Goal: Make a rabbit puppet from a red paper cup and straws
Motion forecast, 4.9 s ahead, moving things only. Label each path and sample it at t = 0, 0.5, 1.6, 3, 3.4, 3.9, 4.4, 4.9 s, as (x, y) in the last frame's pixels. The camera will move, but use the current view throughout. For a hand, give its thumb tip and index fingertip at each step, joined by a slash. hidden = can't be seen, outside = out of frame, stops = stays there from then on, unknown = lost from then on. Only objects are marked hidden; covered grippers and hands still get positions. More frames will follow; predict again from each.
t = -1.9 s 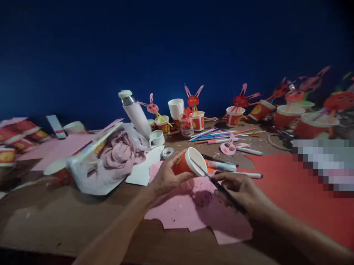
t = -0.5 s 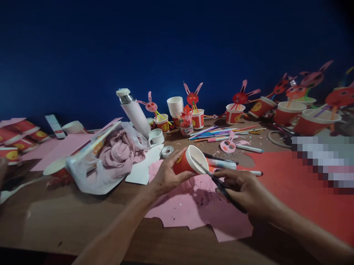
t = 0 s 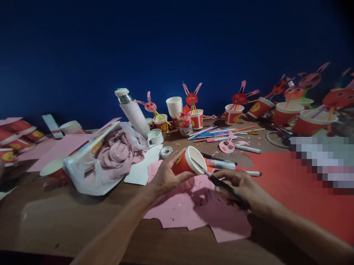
right hand: (214, 187)/(210, 183) (223, 187)/(210, 178) (223, 189)/(211, 179) (223, 187)/(211, 177) (213, 187)/(210, 181) (213, 187)/(208, 175) (213, 186)/(207, 174) (219, 188)/(208, 176)

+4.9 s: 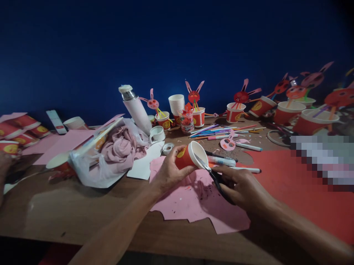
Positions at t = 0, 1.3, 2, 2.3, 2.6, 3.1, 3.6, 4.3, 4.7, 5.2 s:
red paper cup: (192, 157) (186, 148) (203, 164) (209, 166) (212, 170) (213, 190) (209, 181) (190, 161) (186, 156) (194, 163)
black-handled scissors: (215, 176) (234, 148) (224, 153) (228, 151) (229, 156) (221, 163) (226, 152) (230, 161) (218, 175) (220, 179)
left hand: (197, 166)/(187, 147) (190, 161)/(174, 136) (208, 180)/(197, 153) (212, 185)/(200, 153) (202, 181)/(204, 155) (210, 192)/(217, 175) (207, 206)/(213, 166) (200, 180)/(186, 143) (196, 172)/(184, 140) (200, 179)/(194, 151)
right hand: (219, 183)/(209, 172) (243, 160)/(230, 155) (218, 170)/(216, 156) (222, 164)/(220, 152) (223, 166)/(219, 154) (222, 176)/(213, 163) (222, 163)/(217, 149) (226, 173)/(220, 157) (221, 185)/(210, 169) (225, 186)/(212, 176)

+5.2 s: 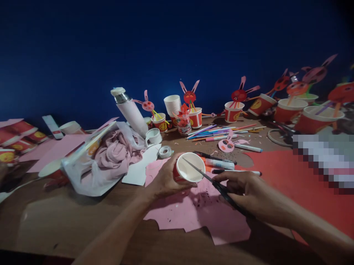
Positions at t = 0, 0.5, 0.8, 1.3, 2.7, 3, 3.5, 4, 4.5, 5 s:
red paper cup: (189, 168) (189, 168) (189, 166) (188, 164) (184, 163) (184, 163) (182, 160) (181, 160) stops
black-handled scissors: (217, 185) (213, 186) (210, 187) (210, 185) (204, 181) (202, 176) (203, 172) (201, 175) (201, 172) (198, 175)
left hand: (196, 186)/(189, 155) (196, 185)/(189, 157) (196, 183)/(189, 156) (197, 181)/(187, 153) (194, 179)/(183, 153) (193, 178)/(184, 152) (190, 175)/(180, 150) (190, 174)/(179, 148) (189, 174)/(176, 147) (188, 172)/(175, 146)
right hand: (221, 194)/(208, 181) (217, 193)/(208, 181) (218, 194)/(208, 185) (212, 191)/(205, 182) (211, 189)/(199, 180) (216, 181)/(205, 177) (202, 178)/(200, 180) (209, 182)/(202, 177) (199, 178)/(195, 178) (204, 182)/(196, 176)

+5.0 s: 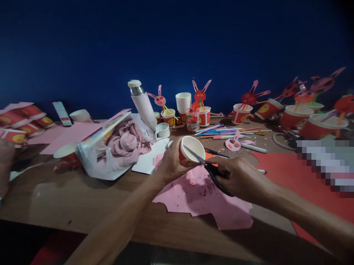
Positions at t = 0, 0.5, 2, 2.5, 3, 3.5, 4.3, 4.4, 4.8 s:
red paper cup: (192, 151) (192, 150) (192, 150) (193, 150) (193, 150) (189, 148) (202, 159) (203, 159) (205, 159)
black-handled scissors: (210, 167) (212, 166) (208, 164) (210, 163) (209, 161) (221, 157) (218, 146) (218, 149) (218, 151)
left hand: (200, 164)/(188, 139) (199, 163)/(189, 141) (201, 161)/(190, 141) (202, 161)/(192, 139) (202, 161)/(191, 140) (199, 161)/(188, 138) (204, 175)/(199, 142) (204, 172)/(199, 143) (206, 171)/(204, 145)
right hand: (216, 173)/(207, 168) (210, 172)/(204, 167) (216, 169)/(208, 163) (210, 167)/(208, 168) (220, 162)/(210, 158) (221, 166)/(216, 162) (218, 155)/(212, 147) (216, 158)/(211, 149) (212, 160)/(211, 148)

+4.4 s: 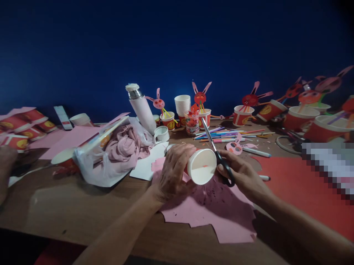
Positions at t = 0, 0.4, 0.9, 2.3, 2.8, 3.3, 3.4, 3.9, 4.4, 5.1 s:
red paper cup: (201, 166) (204, 166) (201, 167) (194, 162) (191, 158) (193, 161) (193, 161) (207, 173) (189, 155) (189, 158)
black-handled scissors: (217, 155) (219, 157) (219, 154) (234, 156) (234, 156) (233, 156) (232, 156) (230, 156) stops
left hand: (202, 180)/(197, 150) (205, 179)/(202, 152) (205, 185)/(201, 149) (192, 167)/(192, 147) (187, 162)/(189, 143) (191, 166)/(191, 146) (191, 166)/(192, 145) (200, 191)/(205, 155) (190, 168)/(187, 140) (186, 164)/(185, 142)
right hand: (215, 166)/(210, 155) (212, 167)/(210, 154) (216, 164)/(212, 151) (245, 157)/(236, 151) (245, 158)/(234, 153) (245, 157)/(234, 153) (244, 157)/(234, 152) (243, 153)/(238, 150) (233, 152)/(228, 153) (212, 178)/(208, 176)

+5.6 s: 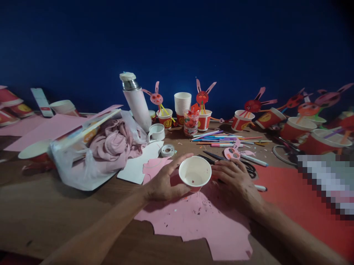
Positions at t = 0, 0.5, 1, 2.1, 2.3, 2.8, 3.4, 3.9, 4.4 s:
red paper cup: (195, 173) (202, 181) (210, 172) (184, 165) stops
left hand: (191, 189)/(191, 155) (196, 202)/(202, 164) (183, 175)/(188, 157) (186, 172)/(184, 158) stops
right hand: (214, 179)/(207, 175) (204, 203)/(209, 161) (213, 185)/(219, 155) (215, 226)/(208, 213) (227, 201)/(220, 199) (226, 203)/(215, 200) (233, 202)/(221, 202) (229, 206)/(217, 205) (230, 206)/(220, 204)

